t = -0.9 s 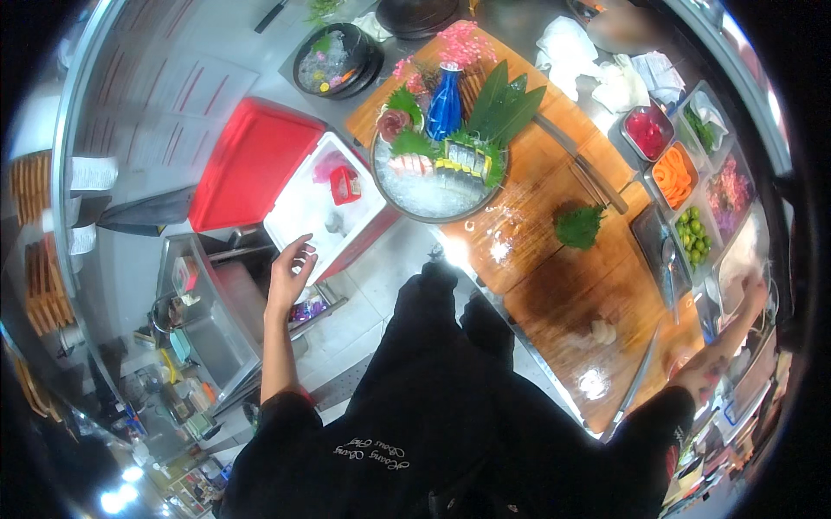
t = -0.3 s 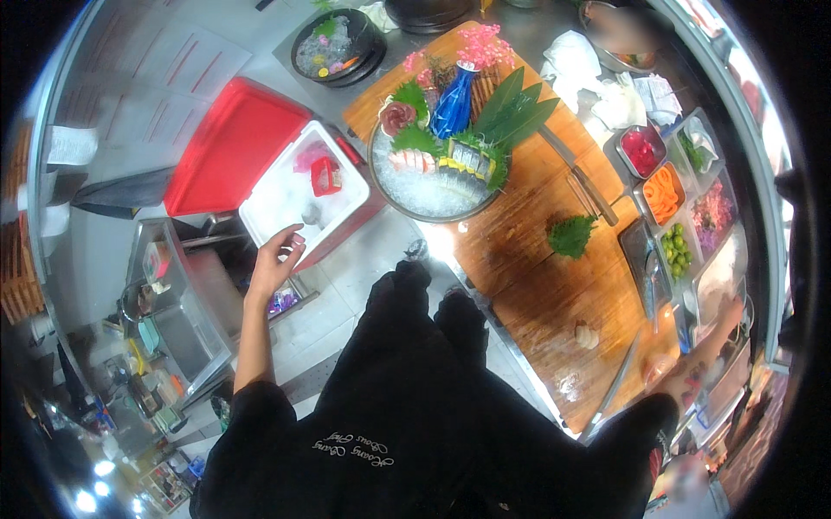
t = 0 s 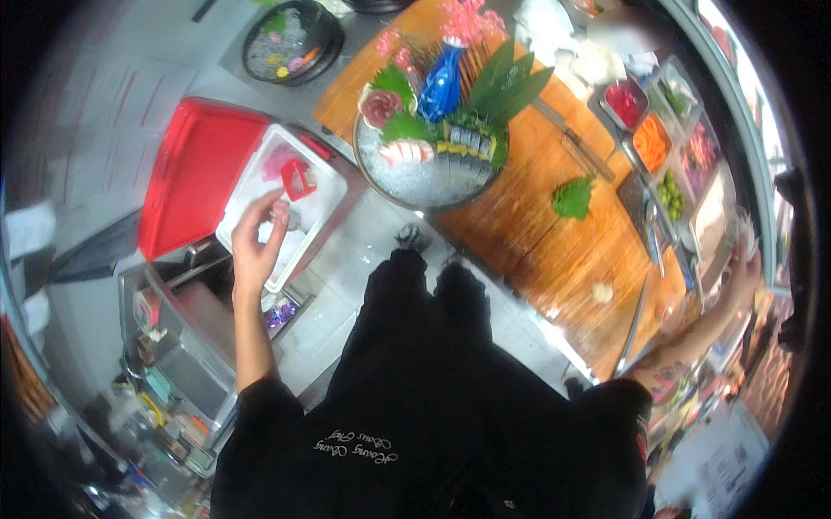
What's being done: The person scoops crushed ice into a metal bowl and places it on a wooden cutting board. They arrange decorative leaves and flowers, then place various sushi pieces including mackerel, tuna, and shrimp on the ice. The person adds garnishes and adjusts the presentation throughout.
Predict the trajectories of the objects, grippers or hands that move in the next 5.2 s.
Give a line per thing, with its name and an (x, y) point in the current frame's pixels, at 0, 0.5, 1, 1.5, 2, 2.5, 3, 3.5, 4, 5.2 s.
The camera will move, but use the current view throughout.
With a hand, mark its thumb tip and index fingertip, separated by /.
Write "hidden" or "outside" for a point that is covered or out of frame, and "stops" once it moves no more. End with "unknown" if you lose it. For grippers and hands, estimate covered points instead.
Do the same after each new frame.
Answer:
bunch of shredded white daikon: (745, 240) (428, 190) (419, 187) (419, 184) (424, 180) (436, 182) (436, 182) (436, 182) hidden hidden
green shiso leaf: (571, 197) (571, 197) (571, 197) (571, 197) (571, 197) (571, 197) (571, 196) (567, 217) (421, 173) (423, 173)
left hand: (287, 217)/(283, 194) (402, 220)/(401, 170) (406, 200)/(414, 181) (395, 195)/(402, 177) (405, 197)/(414, 187) (411, 195)/(420, 187) (327, 225)/(332, 207) (352, 254)/(357, 231) (412, 205)/(424, 188) (585, 289)/(604, 280)
right hand: (740, 241)/(740, 238) (452, 214)/(456, 183) (442, 215)/(437, 185) (448, 218)/(451, 190) (446, 215)/(443, 197) (487, 275)/(495, 260) (580, 211)/(587, 212) (572, 224)/(577, 222) (435, 196)/(445, 182) (595, 299)/(605, 288)

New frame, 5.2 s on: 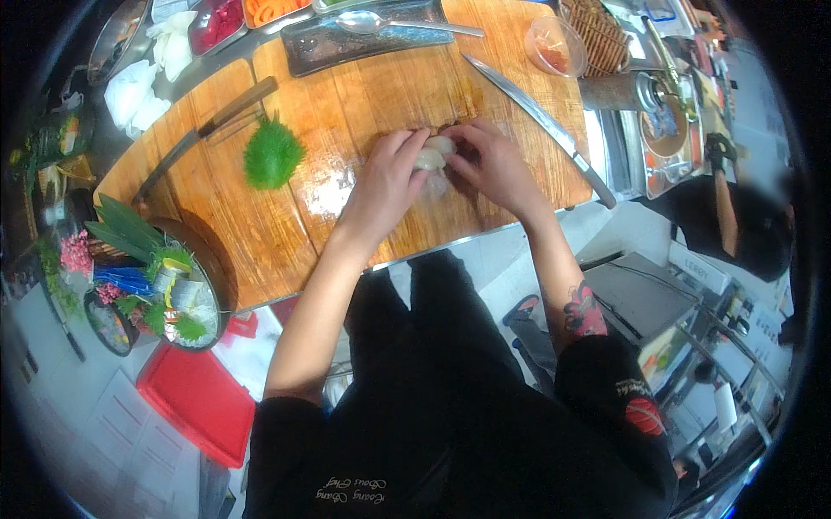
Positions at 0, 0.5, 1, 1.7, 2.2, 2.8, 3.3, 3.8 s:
white scallop slices: (432, 154) (427, 154) (427, 152) (428, 156) (441, 156) (197, 340) (196, 328) (198, 321)
left hand: (424, 171)/(427, 137) (422, 182)/(416, 142) (421, 165)/(416, 142) (421, 177)/(422, 146) (432, 174)/(432, 156) (210, 347)/(194, 329) (211, 332)/(194, 323) (216, 332)/(192, 324)
right hand: (454, 157)/(451, 134) (443, 165)/(436, 139) (441, 161)/(432, 138) (449, 161)/(434, 138) (453, 155)/(442, 135) (215, 336)/(196, 324) (220, 325)/(198, 319) (227, 327)/(208, 329)

